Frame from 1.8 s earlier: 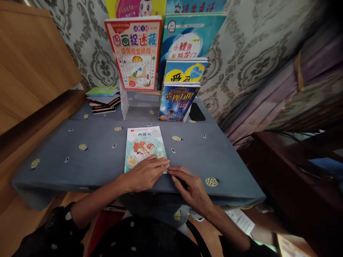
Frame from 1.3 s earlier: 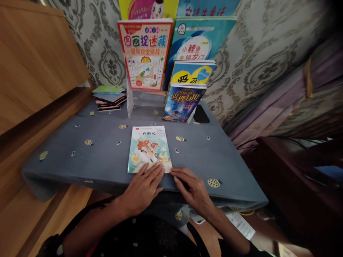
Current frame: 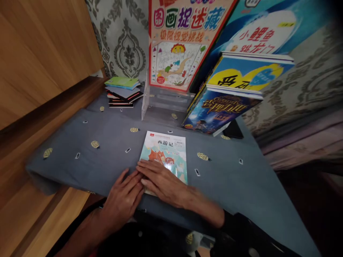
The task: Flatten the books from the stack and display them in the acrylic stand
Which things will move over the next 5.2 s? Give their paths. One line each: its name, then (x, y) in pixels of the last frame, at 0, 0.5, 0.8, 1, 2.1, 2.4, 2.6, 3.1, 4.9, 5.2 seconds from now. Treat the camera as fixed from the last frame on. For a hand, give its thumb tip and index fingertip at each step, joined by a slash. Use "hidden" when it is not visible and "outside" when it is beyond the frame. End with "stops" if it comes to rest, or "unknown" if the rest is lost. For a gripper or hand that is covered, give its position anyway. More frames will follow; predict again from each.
white and teal Journey to the West book: (164, 160) (164, 160) (164, 160) (164, 160) (164, 167) (170, 167) (174, 168) (188, 144) (184, 153) (189, 135)
left hand: (141, 188)/(151, 178) (141, 188)/(151, 174) (143, 190)/(150, 177) (145, 190)/(151, 175) (155, 139)/(153, 139) (155, 134)/(162, 139) (160, 131)/(169, 137) (182, 115)/(188, 111) (150, 130)/(154, 128) (138, 105)/(161, 112)
right hand: (144, 180)/(136, 168) (147, 147)/(143, 136) (161, 143)/(162, 133) (167, 143)/(169, 133) (169, 162)/(176, 147) (179, 161)/(186, 145) (192, 156)/(187, 143) (231, 114)/(199, 110) (243, 145)/(204, 138) (259, 123)/(203, 119)

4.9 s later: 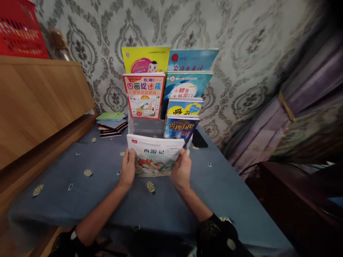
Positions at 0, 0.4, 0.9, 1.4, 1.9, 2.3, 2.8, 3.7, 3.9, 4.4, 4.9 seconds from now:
white and teal Journey to the West book: (154, 158) (154, 146) (155, 184) stops
left hand: (133, 149)/(137, 148) (124, 133)/(140, 136) (131, 156)/(146, 171) (149, 172)/(150, 167) (155, 176)/(145, 161) (157, 177)/(150, 160) (166, 176)/(164, 160) (173, 178)/(177, 164) (174, 189)/(178, 169) (171, 206)/(181, 198) (164, 234)/(175, 206)
right hand: (185, 148)/(169, 149) (188, 135)/(166, 137) (181, 164)/(163, 178) (159, 178)/(155, 178) (159, 179)/(157, 170) (160, 181)/(157, 170) (166, 181)/(164, 161) (172, 167)/(174, 158) (172, 167)/(170, 160) (165, 171)/(164, 162) (163, 170)/(164, 162)

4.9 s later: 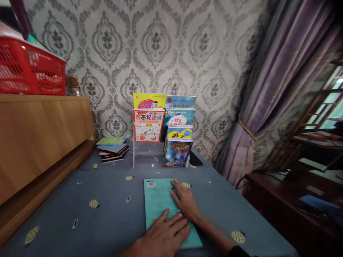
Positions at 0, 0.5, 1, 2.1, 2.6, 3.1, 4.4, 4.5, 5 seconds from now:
white and teal Journey to the West book: (167, 207) (167, 207) (167, 207) (170, 182) (164, 183) (162, 179) (150, 123) (149, 121) (150, 124)
left hand: outside/(192, 227) outside/(175, 224) outside/(172, 226) (152, 174)/(156, 175) (145, 168)/(153, 175) (146, 185)/(148, 171) (137, 125)/(138, 118) (137, 124)/(137, 118) (137, 123)/(135, 118)
right hand: (171, 191)/(169, 183) (182, 226)/(175, 209) outside/(182, 218) (183, 182)/(175, 180) (175, 181)/(169, 176) (176, 177)/(174, 174) (162, 123)/(162, 118) (162, 122)/(163, 118) (166, 117)/(166, 104)

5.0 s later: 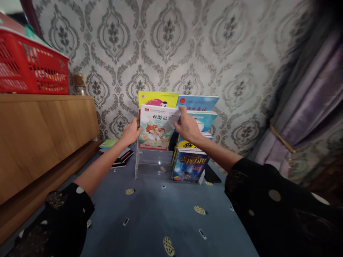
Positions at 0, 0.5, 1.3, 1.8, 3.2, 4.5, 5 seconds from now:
small green book with a boy on the cover: (109, 143) (109, 143) (109, 143) (109, 143) (109, 143) (116, 144) (118, 147)
left hand: (140, 128)/(139, 121) (139, 134)/(138, 129) (145, 122)/(143, 119) (145, 122)/(145, 119) (132, 114)/(134, 113) (129, 151)/(127, 148) (123, 160)/(122, 155)
right hand: (176, 122)/(177, 106) (172, 121)/(170, 113) (171, 133)/(169, 121) (170, 140)/(169, 130) (163, 144)/(168, 132) (141, 202)/(136, 206) (141, 202)/(135, 205)

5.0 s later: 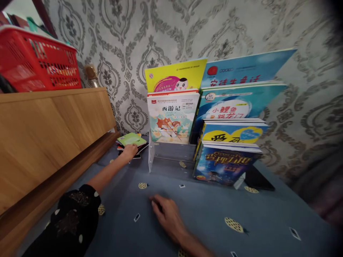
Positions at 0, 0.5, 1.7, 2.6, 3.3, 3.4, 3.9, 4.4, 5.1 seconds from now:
small green book with a boy on the cover: (131, 140) (124, 165) (126, 193) (159, 243) stops
left hand: (137, 153)/(136, 148) (109, 184)/(118, 181) (126, 179)/(124, 170) (163, 214)/(162, 196) (180, 220)/(185, 205) (179, 217)/(184, 206) (173, 212)/(175, 201) (164, 206)/(165, 194) outside/(195, 256)
right hand: (152, 201)/(147, 203) (153, 202)/(147, 201) (155, 203)/(148, 198) (188, 215)/(178, 205) (190, 219)/(180, 203) (187, 223)/(178, 205) (185, 221)/(178, 206) (188, 215)/(178, 201) (186, 216)/(178, 201)

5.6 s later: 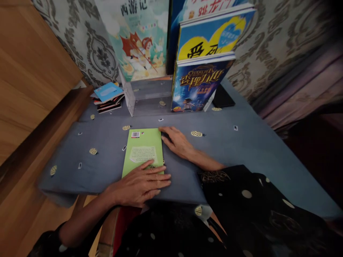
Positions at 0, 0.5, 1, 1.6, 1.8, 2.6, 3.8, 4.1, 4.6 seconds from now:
small green book with a boy on the cover: (144, 155) (144, 155) (144, 155) (149, 169) (157, 182) (152, 143) (157, 151) stops
left hand: (160, 191)/(175, 185) (136, 135)/(142, 128) (135, 132)/(143, 128) (137, 148)/(146, 140) (142, 159)/(150, 149) (122, 139)/(135, 135) (159, 135)/(163, 127) (165, 132)/(168, 125) (172, 159)/(179, 152)
right hand: (162, 137)/(156, 131) (154, 144)/(149, 139) (126, 183)/(118, 171) (162, 196)/(144, 189) (181, 205)/(158, 195) (163, 131)/(162, 126) (171, 141)/(164, 136) (173, 139)/(165, 136) (178, 132)/(172, 128)

